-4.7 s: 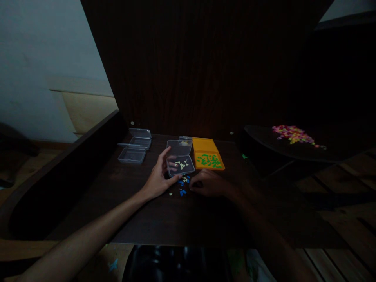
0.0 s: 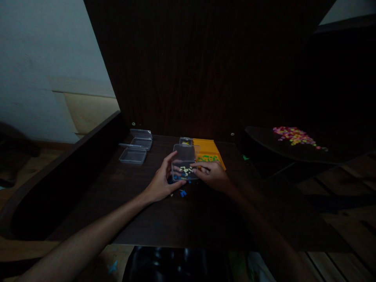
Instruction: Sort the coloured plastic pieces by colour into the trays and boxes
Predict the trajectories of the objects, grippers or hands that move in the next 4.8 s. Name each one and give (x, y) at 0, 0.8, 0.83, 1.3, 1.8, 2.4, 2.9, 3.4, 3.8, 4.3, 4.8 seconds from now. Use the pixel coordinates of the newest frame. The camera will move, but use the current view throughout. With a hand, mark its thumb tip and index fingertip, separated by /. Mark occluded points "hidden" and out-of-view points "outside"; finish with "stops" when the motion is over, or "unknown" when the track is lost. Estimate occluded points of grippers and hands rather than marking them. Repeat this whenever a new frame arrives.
clear hinged plastic box with pale yellow pieces: (183, 164) (177, 157) (176, 157) (177, 157) (182, 162) stops
left hand: (185, 183)/(176, 153) (180, 172)/(167, 146) (180, 172)/(167, 146) (180, 173)/(167, 147) (183, 179)/(174, 151) stops
right hand: (194, 170)/(190, 168) (188, 184)/(184, 184) (188, 184)/(184, 184) (187, 182)/(186, 183) (191, 170)/(191, 172) stops

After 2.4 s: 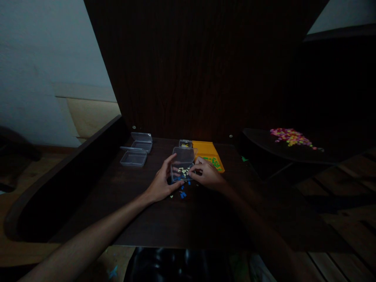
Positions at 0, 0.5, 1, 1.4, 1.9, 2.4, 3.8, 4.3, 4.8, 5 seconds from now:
clear hinged plastic box with pale yellow pieces: (183, 165) (183, 165) (182, 165) (183, 165) (182, 164) (182, 165) (176, 158) (180, 162) stops
left hand: (185, 182)/(176, 155) (184, 183)/(176, 154) (185, 183)/(176, 154) (185, 183)/(176, 154) (185, 183)/(176, 154) (184, 182)/(175, 153) (178, 173)/(166, 148) (182, 179)/(171, 151) stops
right hand: (190, 173)/(188, 175) (190, 174)/(190, 176) (190, 173)/(190, 175) (189, 172)/(189, 173) (189, 172)/(189, 173) (190, 173)/(189, 174) (187, 181)/(186, 182) (184, 171)/(184, 172) (173, 172)/(173, 172) (174, 171)/(172, 170)

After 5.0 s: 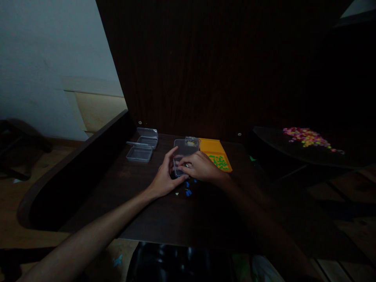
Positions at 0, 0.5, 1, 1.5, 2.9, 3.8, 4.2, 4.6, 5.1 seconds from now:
left hand: (189, 177)/(178, 147) (190, 176)/(178, 147) (185, 170)/(171, 145) (184, 169)/(170, 143) (186, 171)/(172, 144) (189, 175)/(177, 147) stops
right hand: (180, 168)/(178, 167) (183, 161)/(182, 165) (203, 167)/(213, 176) (194, 180)/(190, 176) (197, 166)/(197, 168) (193, 165)/(192, 167) (192, 167)/(189, 168) (192, 166)/(189, 166) (195, 166)/(188, 164)

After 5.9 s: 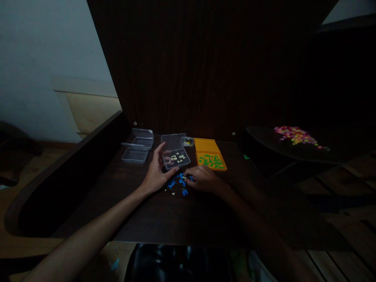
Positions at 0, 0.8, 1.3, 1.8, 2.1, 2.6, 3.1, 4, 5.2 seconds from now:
clear hinged plastic box with pale yellow pieces: (175, 153) (175, 152) (177, 155) (182, 159) (181, 158) (174, 153) (175, 153) (173, 151) (176, 154)
small pale yellow plastic piece: (173, 193) (173, 193) (173, 193) (173, 193) (173, 193) (173, 193) (173, 193) (175, 186) (186, 164)
left hand: (179, 168)/(165, 143) (179, 168)/(166, 143) (180, 170)/(168, 145) (184, 177)/(175, 149) (183, 175)/(173, 147) (178, 168)/(165, 143) (179, 169)/(166, 144) (178, 167)/(164, 142) (181, 171)/(167, 144)
right hand: (186, 180)/(184, 179) (187, 178)/(187, 177) (191, 165)/(191, 167) (191, 167)/(190, 169) (192, 165)/(191, 167) (177, 194)/(175, 192) (176, 195)/(175, 193) (175, 189)/(175, 188) (186, 165)/(187, 164)

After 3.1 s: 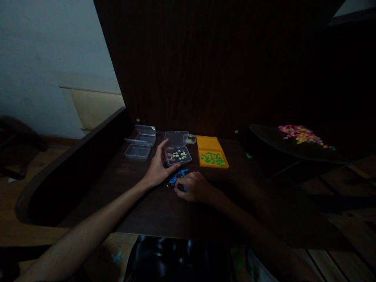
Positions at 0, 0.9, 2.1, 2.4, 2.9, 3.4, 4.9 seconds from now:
clear hinged plastic box with pale yellow pieces: (177, 150) (176, 147) (178, 150) (181, 154) (185, 156) (178, 149) (182, 154)
small pale yellow plastic piece: (175, 189) (176, 182) (188, 161) (188, 161) (186, 165) hidden hidden
left hand: (181, 165)/(168, 140) (180, 163)/(166, 139) (183, 167)/(169, 141) (185, 171)/(173, 143) (186, 174)/(178, 146) (181, 165)/(167, 139) (184, 171)/(174, 143)
right hand: (178, 191)/(177, 189) (177, 185)/(177, 184) (188, 162)/(189, 161) (189, 162)/(187, 162) (187, 165)/(187, 165) (189, 166)/(187, 166) (189, 160)/(184, 161)

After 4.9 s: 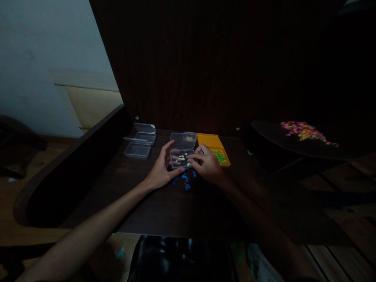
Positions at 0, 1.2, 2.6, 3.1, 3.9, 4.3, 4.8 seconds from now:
clear hinged plastic box with pale yellow pieces: (182, 152) (182, 150) (190, 145) stops
empty clear hinged plastic box: (137, 148) (137, 148) (137, 148) (139, 145) (140, 153) (162, 144) (180, 143)
left hand: (185, 170)/(174, 141) (182, 167)/(170, 139) (178, 163)/(176, 145) (151, 158)/(151, 158) (141, 163)/(132, 164) (160, 155)/(153, 138) (180, 158)/(169, 132)
right hand: (189, 159)/(185, 159) (190, 167)/(198, 133) (199, 157)/(197, 147) (202, 161)/(198, 161) (200, 165)/(195, 166) (202, 163)/(197, 164) (198, 165)/(194, 165)

